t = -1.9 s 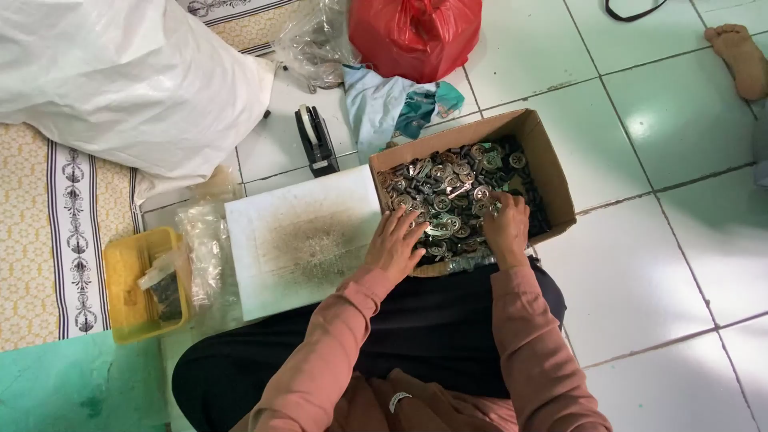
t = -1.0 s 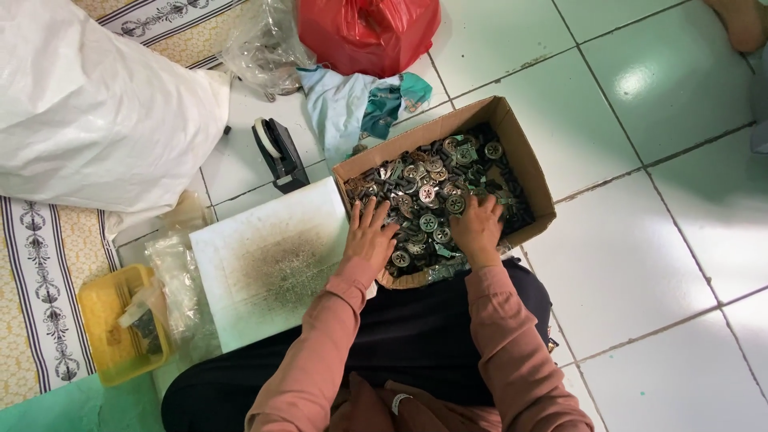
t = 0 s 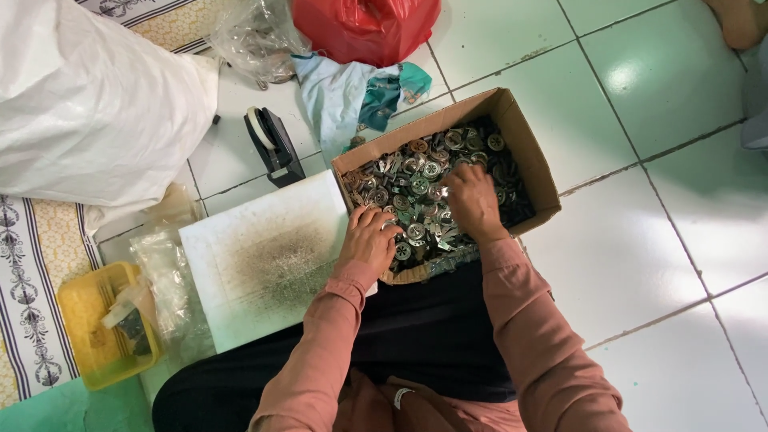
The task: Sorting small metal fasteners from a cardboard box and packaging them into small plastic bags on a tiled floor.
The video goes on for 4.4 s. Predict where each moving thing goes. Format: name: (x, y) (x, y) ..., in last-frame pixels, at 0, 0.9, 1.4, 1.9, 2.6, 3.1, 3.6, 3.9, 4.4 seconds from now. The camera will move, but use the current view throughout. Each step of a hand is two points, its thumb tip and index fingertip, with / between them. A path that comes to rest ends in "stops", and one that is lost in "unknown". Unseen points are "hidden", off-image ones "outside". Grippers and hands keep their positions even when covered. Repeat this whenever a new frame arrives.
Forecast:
right hand: (455, 192)/(443, 186) (462, 203)/(461, 191) (449, 228)/(462, 194) (438, 221)/(457, 224) (437, 208)/(441, 210) (439, 219)/(445, 208) (450, 199)/(449, 199) (463, 184)/(462, 171) (440, 217)/(450, 201)

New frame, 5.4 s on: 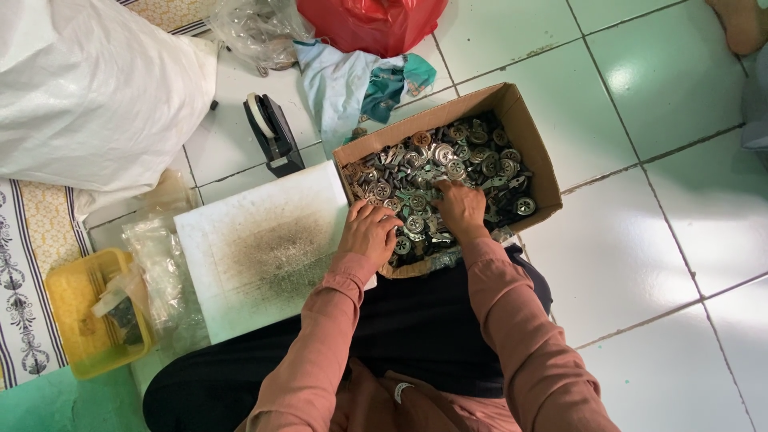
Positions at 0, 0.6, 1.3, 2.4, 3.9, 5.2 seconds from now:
bunch of small flat metal fasteners: (437, 184) (459, 180) (460, 176) (468, 176) (447, 175) (437, 189)
left hand: (391, 230)/(397, 228) (392, 229)/(397, 227) (392, 227)/(398, 226) (392, 227)/(398, 226) (394, 226)/(399, 225) (396, 223)/(399, 210)
right hand: (435, 203)/(437, 189) (456, 196)/(460, 185) (459, 177)/(457, 174) (474, 171)/(465, 172) (444, 194)/(450, 176) (436, 188)/(436, 191)

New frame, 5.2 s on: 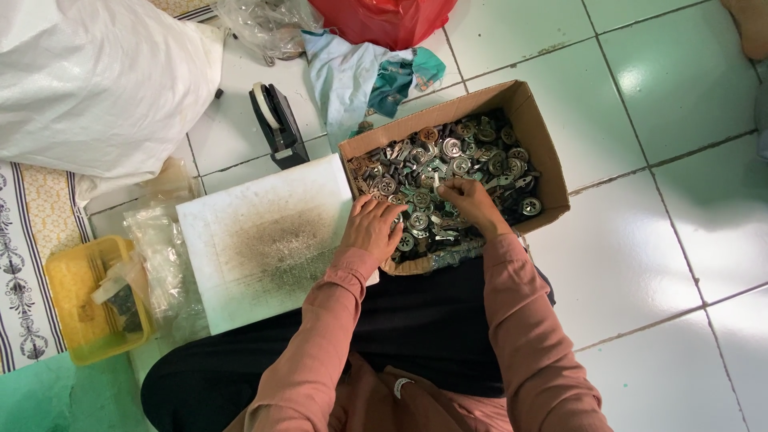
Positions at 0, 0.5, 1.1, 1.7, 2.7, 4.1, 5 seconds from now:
bunch of small flat metal fasteners: (442, 187) (485, 174) hidden hidden (384, 259) (268, 250) (264, 254)
left hand: (399, 220)/(404, 207) (400, 221)/(404, 205) (401, 222)/(406, 210) (400, 221)/(406, 209) (366, 275)/(362, 253) (282, 252)/(267, 244) (282, 251)/(272, 251)
right hand: (441, 186)/(441, 189) (491, 163)/(475, 167) (453, 188)/(467, 184) (462, 183)/(462, 187) (390, 256)/(394, 247) (293, 238)/(292, 230) (284, 238)/(268, 228)

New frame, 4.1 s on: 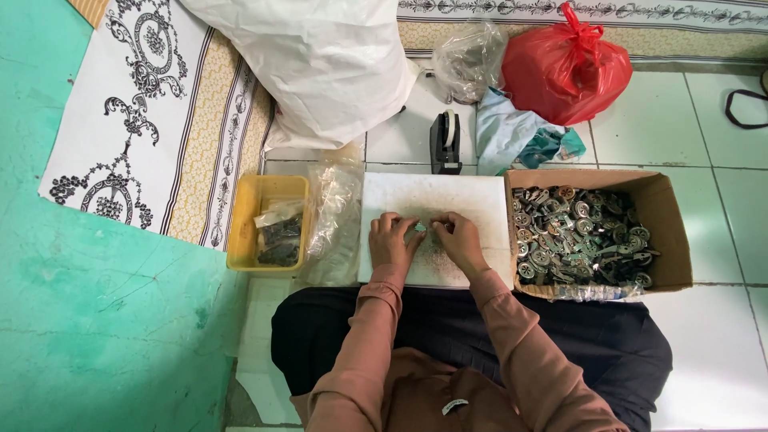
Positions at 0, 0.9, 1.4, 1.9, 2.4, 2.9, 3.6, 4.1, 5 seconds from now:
left hand: (425, 233)/(416, 222) (421, 234)/(416, 230) (417, 225)/(415, 227) (420, 232)/(417, 218) (423, 232)/(420, 217) (554, 245)/(564, 229) (523, 269)/(521, 254) (527, 235)/(514, 236) (519, 263)/(517, 253)
right hand: (433, 227)/(431, 221) (441, 218)/(434, 207) (444, 235)/(446, 224) (444, 245)/(445, 239) (459, 240)/(462, 237) (579, 251)/(582, 244) (538, 257)/(546, 243) (575, 244)/(578, 245) (549, 259)/(548, 241)

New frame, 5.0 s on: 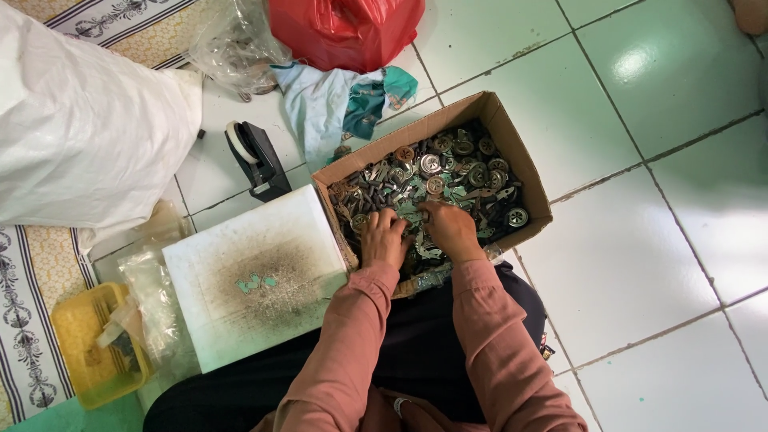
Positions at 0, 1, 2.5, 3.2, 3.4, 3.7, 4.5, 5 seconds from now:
small flat metal fastener: hidden hidden hidden (375, 249) (320, 281) (256, 283) (249, 278) (249, 279)
small flat metal fastener: hidden hidden (439, 214) (447, 206) (474, 204) (371, 230) (255, 273) (255, 275)
left hand: (410, 235)/(404, 226) (430, 258)/(427, 235) (410, 232)/(405, 231) (377, 260)/(375, 250) (321, 282)/(324, 274) (258, 290)/(254, 277) (259, 279)/(245, 269) (256, 294)/(249, 277)
right hand: (428, 227)/(422, 207) (437, 223)/(435, 218) (442, 223)/(442, 215) (448, 211)/(456, 212) (462, 206)/(465, 204) (365, 239)/(368, 233) (251, 276)/(245, 272) (352, 249)/(345, 244)

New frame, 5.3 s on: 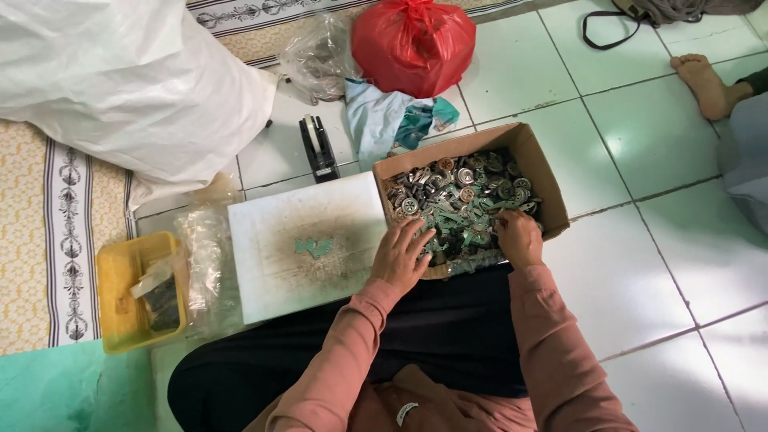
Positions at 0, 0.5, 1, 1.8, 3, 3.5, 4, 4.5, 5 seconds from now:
small shiny metal fastener: hidden hidden hidden (480, 201) (449, 214) (448, 211) (450, 208) (451, 207) (440, 220)
left hand: (431, 250)/(434, 226) (445, 260)/(444, 244) (443, 259)/(441, 245) (445, 258)/(438, 250) (442, 231)/(438, 207) (435, 231)/(442, 223) (437, 229)/(442, 227) (436, 230)/(442, 223) (438, 226)/(436, 221)
right hand: (496, 228)/(495, 219) (471, 199)/(470, 188) (455, 211)/(452, 208) (474, 203)/(475, 196) (449, 217)/(448, 216) (450, 216)/(444, 206) (455, 211)/(453, 206) (454, 210)/(451, 204) (446, 219)/(445, 214)

